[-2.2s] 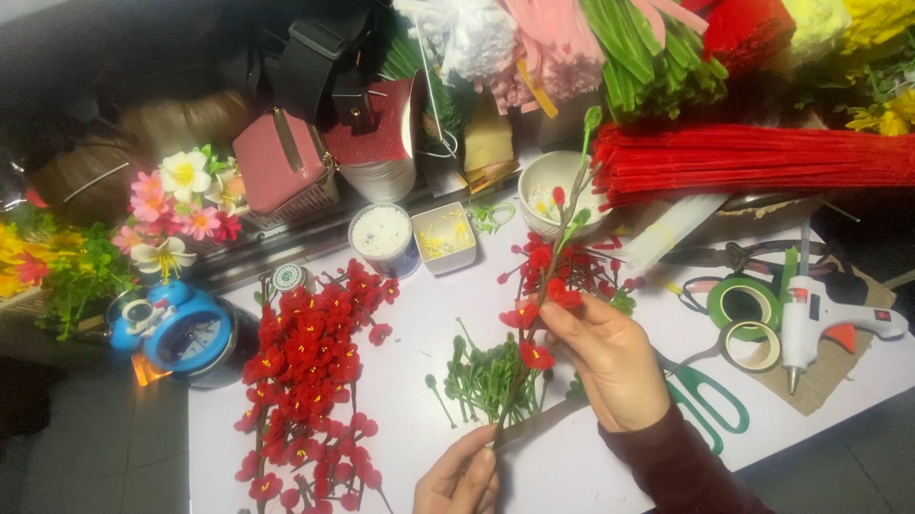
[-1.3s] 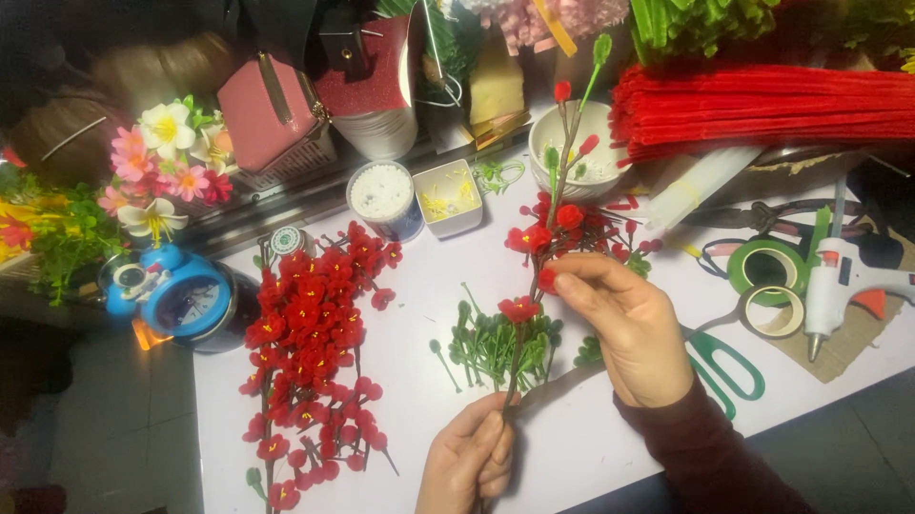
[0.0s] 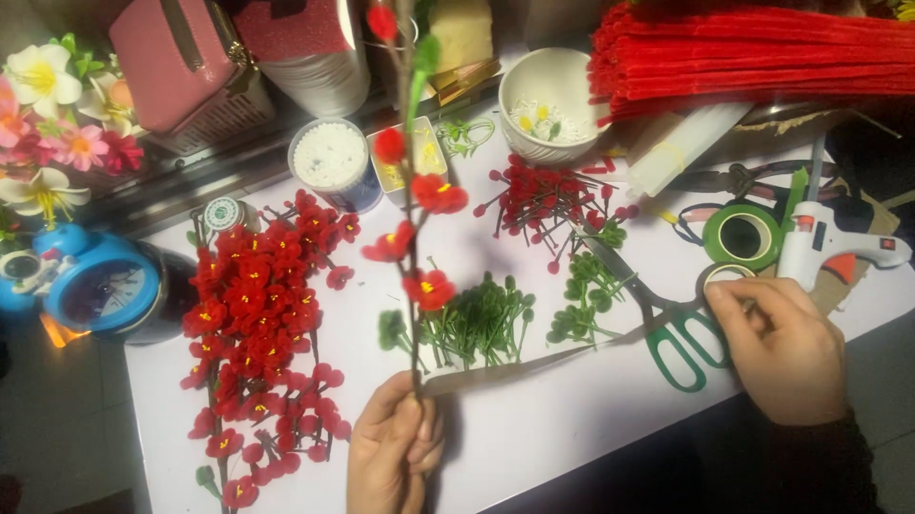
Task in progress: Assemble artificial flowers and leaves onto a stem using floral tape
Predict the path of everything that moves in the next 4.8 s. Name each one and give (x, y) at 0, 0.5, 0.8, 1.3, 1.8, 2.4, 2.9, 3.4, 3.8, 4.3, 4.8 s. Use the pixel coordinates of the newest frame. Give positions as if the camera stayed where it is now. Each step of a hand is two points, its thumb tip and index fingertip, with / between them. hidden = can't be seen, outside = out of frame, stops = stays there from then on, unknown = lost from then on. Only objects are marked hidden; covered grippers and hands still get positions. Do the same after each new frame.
artificial branch with red blossoms: (409, 221) (348, 244) (389, 252) (488, 214) (514, 198) (509, 202) (509, 201) (506, 196) (504, 207) (505, 196) (517, 198)
small red flower bud: hidden hidden hidden hidden hidden (502, 309) (493, 320) (490, 322) (505, 335) (519, 335) (531, 310)
left hand: (414, 410)/(418, 373) (378, 439)/(379, 403) (393, 459)/(399, 422) (447, 427)/(457, 390) (465, 396)/(473, 361) (470, 386)/(473, 350) (467, 381)/(475, 370) (467, 382)/(475, 374) (471, 384)/(468, 381) (466, 381)/(470, 353) (471, 380)/(477, 357)
right hand: (710, 296)/(713, 298) (713, 306)/(728, 295) (634, 305)/(630, 289) (544, 231)/(552, 229) (523, 310)/(515, 286) (498, 335)/(503, 311) (488, 349)/(494, 328) (479, 372)/(487, 361) (486, 370)/(485, 355) (499, 375)/(495, 353) (501, 351)/(494, 341)

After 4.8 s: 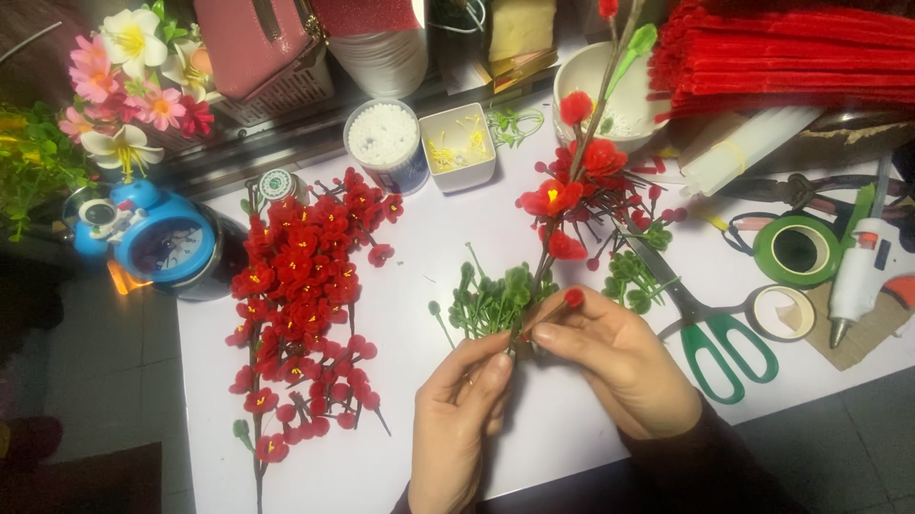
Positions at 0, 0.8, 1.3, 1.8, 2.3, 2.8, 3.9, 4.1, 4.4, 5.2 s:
artificial branch with red blossoms: (569, 186) (568, 183) (575, 181) (564, 180) (564, 186) (586, 194) (631, 197) (647, 203) (612, 195) (647, 196)
small red flower bud: (573, 298) (550, 309) (541, 301) (537, 308) (532, 309) (532, 329) (552, 300) (558, 291) (539, 298) (580, 320)
left hand: (505, 362)/(511, 341) (500, 356)/(511, 341) (499, 353)/(512, 346) (503, 354)/(509, 347) (505, 361)/(510, 356) (511, 373)/(520, 381) (531, 360)/(541, 363) (532, 354)/(540, 346) (515, 357)/(530, 365) (539, 355)/(547, 374)
right hand: (539, 336)/(533, 326) (524, 344)/(523, 330) (521, 338)/(526, 327) (516, 355)/(517, 334) (527, 341)/(529, 335) (527, 371)/(528, 357) (543, 348)/(543, 336) (542, 339)/(546, 331) (532, 352)/(530, 333) (556, 357)/(551, 331)

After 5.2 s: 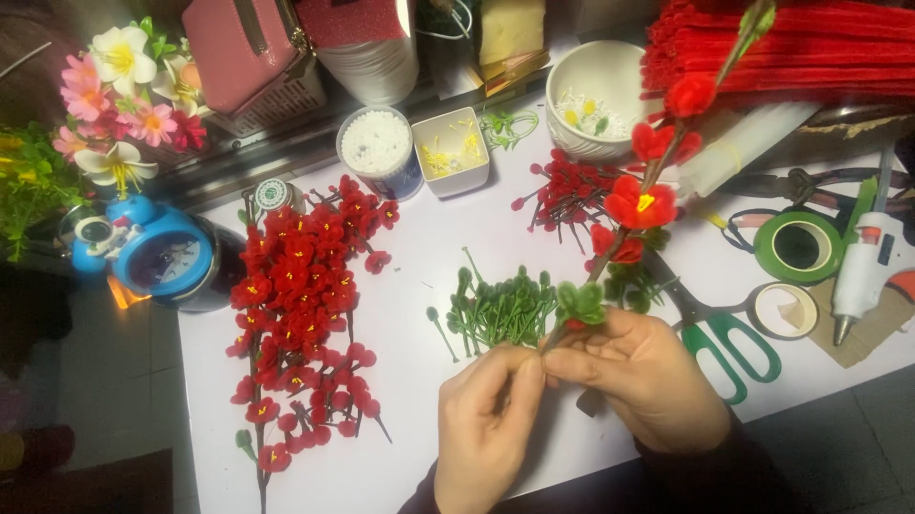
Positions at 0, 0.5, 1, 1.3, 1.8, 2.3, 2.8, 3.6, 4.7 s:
artificial branch with red blossoms: (640, 197) (609, 191) (612, 193) (606, 195) (611, 197) (634, 192) (612, 198) (695, 204) (670, 185)
small red flower bud: (576, 324) hidden hidden hidden hidden (579, 308) (566, 312) (599, 314) (584, 284)
left hand: (534, 362)/(543, 381) (528, 357)/(557, 376) (538, 366)/(528, 378) (534, 368)/(528, 385) (536, 370)/(543, 392) (536, 366)/(527, 368) (533, 363)/(532, 361) (547, 359)/(546, 347) (545, 366)/(548, 376)
right hand: (553, 361)/(549, 334) (559, 345)/(557, 331) (560, 347)/(559, 341) (562, 347)/(557, 352) (565, 351)/(558, 356) (558, 344)/(560, 338) (548, 358)/(548, 343) (566, 342)/(559, 324) (565, 355)/(567, 328)

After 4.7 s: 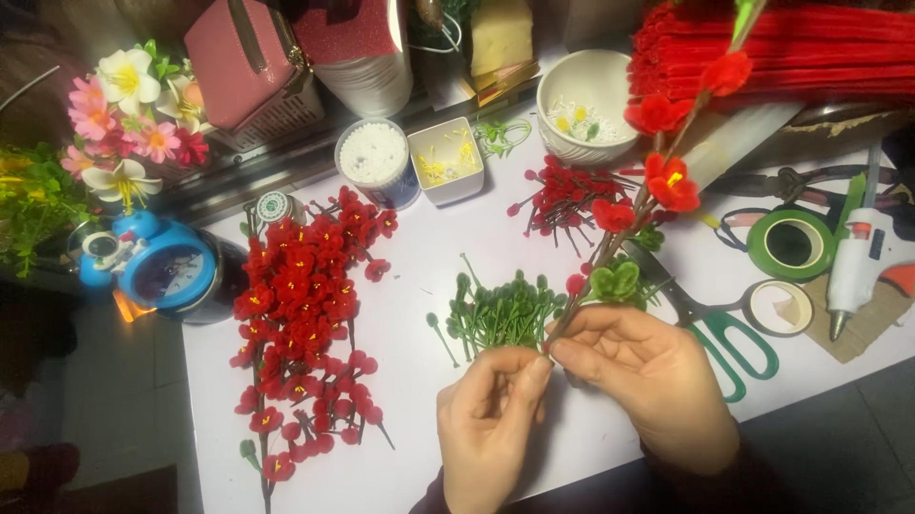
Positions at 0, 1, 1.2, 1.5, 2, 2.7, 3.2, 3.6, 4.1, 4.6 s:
artificial branch with red blossoms: (655, 186) (637, 191) (661, 194) (663, 180) (655, 183) (629, 181) (614, 180) (624, 182) (628, 174) (613, 167)
small red flower bud: (576, 284) (584, 296) (587, 298) (594, 278) (586, 293) (584, 279) (591, 275) (598, 271) (591, 276) (587, 283)
left hand: (540, 365)/(544, 375) (547, 367)/(542, 382) (556, 382)/(560, 397) (567, 373)/(556, 372) (555, 379)/(569, 404) (550, 373)/(561, 390) (547, 376)/(550, 390) (547, 362)/(541, 319) (539, 360)/(547, 323) (534, 358)/(537, 323)
right hand: (561, 355)/(562, 329) (559, 356)/(562, 338) (570, 374)/(554, 357) (564, 344)/(571, 346) (572, 373)/(572, 369) (566, 356)/(573, 364) (560, 362)/(566, 366) (560, 349)/(561, 343) (584, 317)/(594, 275) (594, 309)/(592, 279)

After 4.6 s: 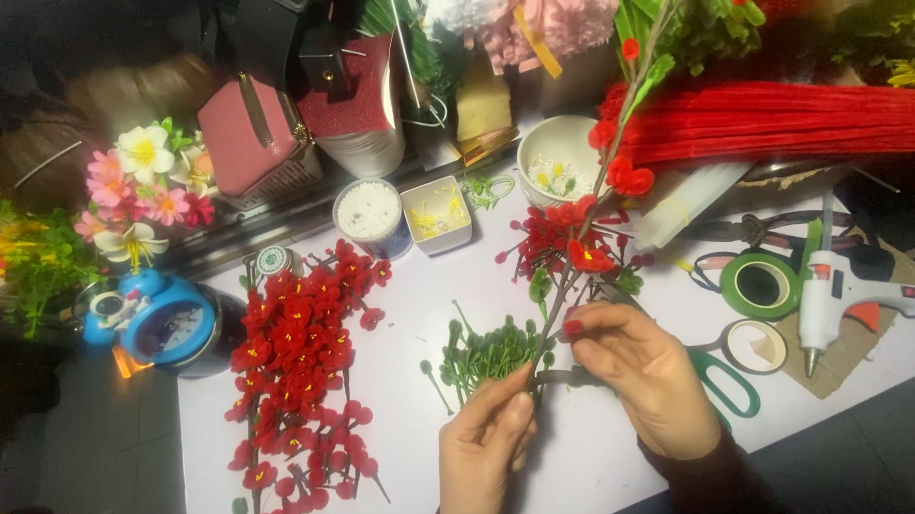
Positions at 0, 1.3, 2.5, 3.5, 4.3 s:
artificial branch with red blossoms: (589, 221) (589, 252) (507, 236) (542, 238) (528, 234)
small red flower bud: (572, 328) (531, 353) (479, 314) (523, 309) (501, 306)
red blossom with yellow center: (372, 318) (372, 318) (530, 331) (541, 337) (526, 337)
left hand: (526, 403)/(528, 367) (531, 440)/(532, 418) (493, 397)/(495, 373) (504, 405)/(504, 399) (494, 401)/(493, 396)
right hand: (579, 353)/(576, 325) (434, 325)/(425, 313) (516, 364)/(513, 350) (514, 360)/(505, 341) (506, 393)/(506, 379)

